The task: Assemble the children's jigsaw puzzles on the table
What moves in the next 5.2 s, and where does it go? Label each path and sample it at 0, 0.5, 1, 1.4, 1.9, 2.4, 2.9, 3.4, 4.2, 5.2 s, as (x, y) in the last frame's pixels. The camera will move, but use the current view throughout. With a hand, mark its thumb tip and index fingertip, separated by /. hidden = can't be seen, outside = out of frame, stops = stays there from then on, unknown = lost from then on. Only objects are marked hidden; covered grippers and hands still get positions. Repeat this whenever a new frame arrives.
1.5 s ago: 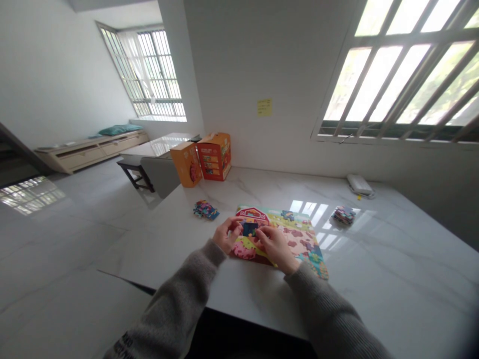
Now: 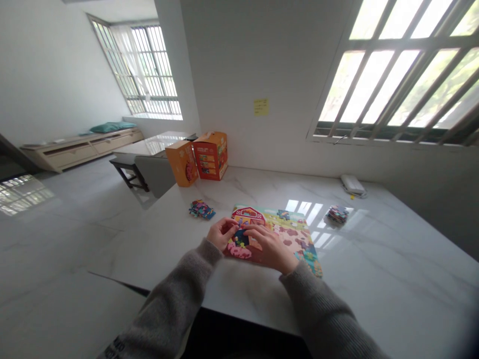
dark blue jigsaw piece: (241, 237) (306, 214) (304, 216) (304, 215) (300, 216) stops
dark blue jigsaw piece: hidden hidden hidden hidden (203, 209) (208, 214) (256, 232) (273, 223) (266, 232) (276, 213)
left hand: (239, 226)/(236, 225) (238, 228)/(238, 226) (238, 229)/(239, 228) (235, 227)/(237, 226) (193, 212)/(195, 210) (209, 217)/(209, 211) (254, 238)/(257, 227) (270, 228)/(271, 218) (266, 222)/(264, 223) (276, 218)/(279, 216)
right hand: (250, 246)/(243, 237) (305, 220)/(304, 213) (305, 221)/(302, 216) (306, 220)/(302, 217) (309, 219)/(305, 215) (303, 221)/(299, 216) (270, 229)/(267, 215) (277, 222)/(279, 219) (271, 238)/(265, 223) (299, 222)/(294, 218)

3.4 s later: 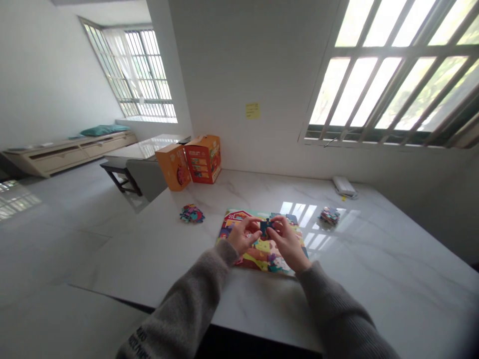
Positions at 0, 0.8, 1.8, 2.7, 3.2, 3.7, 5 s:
dark blue jigsaw piece: (292, 218) (292, 218) (292, 219) (291, 221) (287, 218) (279, 217) (276, 216)
dark blue jigsaw piece: (264, 227) (257, 236) (268, 216) stops
left hand: (261, 232)/(262, 222) (257, 226)/(255, 227) (268, 221)/(271, 219) stops
right hand: (268, 226)/(271, 223) (262, 242)/(256, 227) (291, 224)/(286, 221) (290, 225)/(287, 221) (287, 222)/(286, 215) (280, 221)/(274, 217) (281, 221)/(274, 218)

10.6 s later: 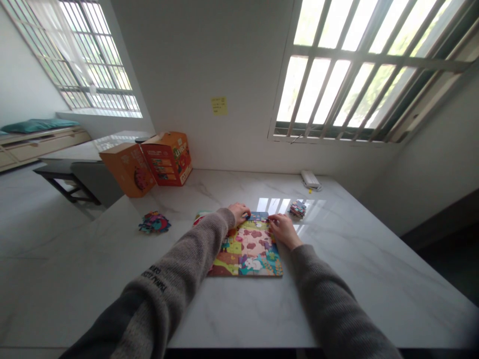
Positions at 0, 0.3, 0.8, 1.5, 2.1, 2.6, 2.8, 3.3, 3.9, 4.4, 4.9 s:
left hand: (246, 219)/(250, 217) (246, 218)/(250, 217) (246, 218)/(250, 217) (240, 219)/(243, 214) (240, 219)/(246, 216) (240, 219)/(247, 215) (240, 220)/(246, 213) (241, 221)/(245, 213) (241, 221)/(246, 215) (241, 214)/(243, 208) (211, 216)/(215, 213)
right hand: (271, 221)/(267, 221) (271, 220)/(267, 221) (272, 221)/(268, 220) (273, 223)/(268, 222) (272, 220)/(267, 219) (270, 215)/(266, 213) (269, 215)/(265, 213) (268, 215)/(265, 213) (266, 214)/(263, 213) (268, 214)/(267, 210) (270, 224)/(269, 215)

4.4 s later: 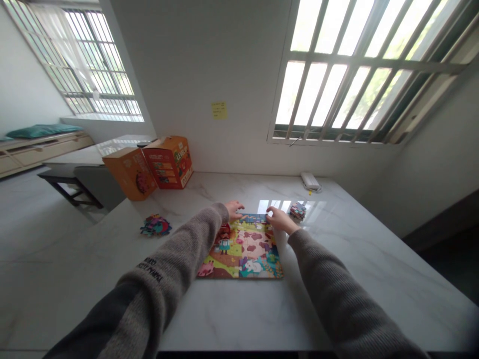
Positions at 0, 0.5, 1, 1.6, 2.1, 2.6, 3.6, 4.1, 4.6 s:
red and teal jigsaw piece: hidden hidden (154, 226) (169, 226) (195, 231) (212, 236) (218, 242) (221, 240) (206, 239)
left hand: (241, 216)/(243, 211) (211, 219)/(215, 215) (155, 228)/(155, 221) (169, 232)/(167, 223) (192, 238)/(191, 229) (203, 247)/(203, 238) (171, 238)/(170, 234) (171, 234)/(171, 229) (190, 237)/(193, 231)
right hand: (268, 217)/(267, 213) (270, 227)/(269, 218) (269, 228)/(270, 216) (268, 228)/(270, 215) (245, 230)/(242, 221) (221, 237)/(218, 231) (222, 237)/(226, 237) (223, 236)/(225, 231) (205, 238)/(208, 228)

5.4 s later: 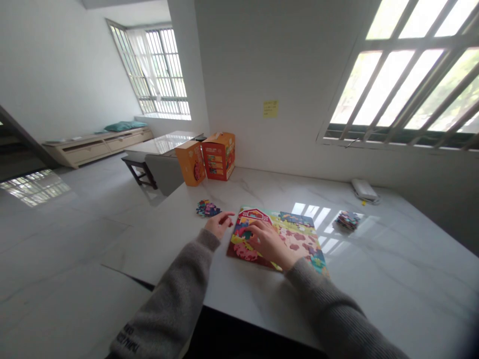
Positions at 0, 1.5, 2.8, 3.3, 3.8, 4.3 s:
red and teal jigsaw piece: (243, 233) (238, 241) (238, 242) (244, 233) (260, 227) (258, 228)
left hand: (233, 221)/(236, 217) (227, 233)/(237, 234) (235, 231)/(237, 227) (237, 224)/(236, 224) (236, 235)/(241, 229) (232, 232)/(238, 229)
right hand: (247, 241)/(242, 233) (245, 244)/(241, 236) (245, 247)/(234, 230) (250, 232)/(246, 223) (263, 222)/(263, 219) (263, 224)/(262, 221)

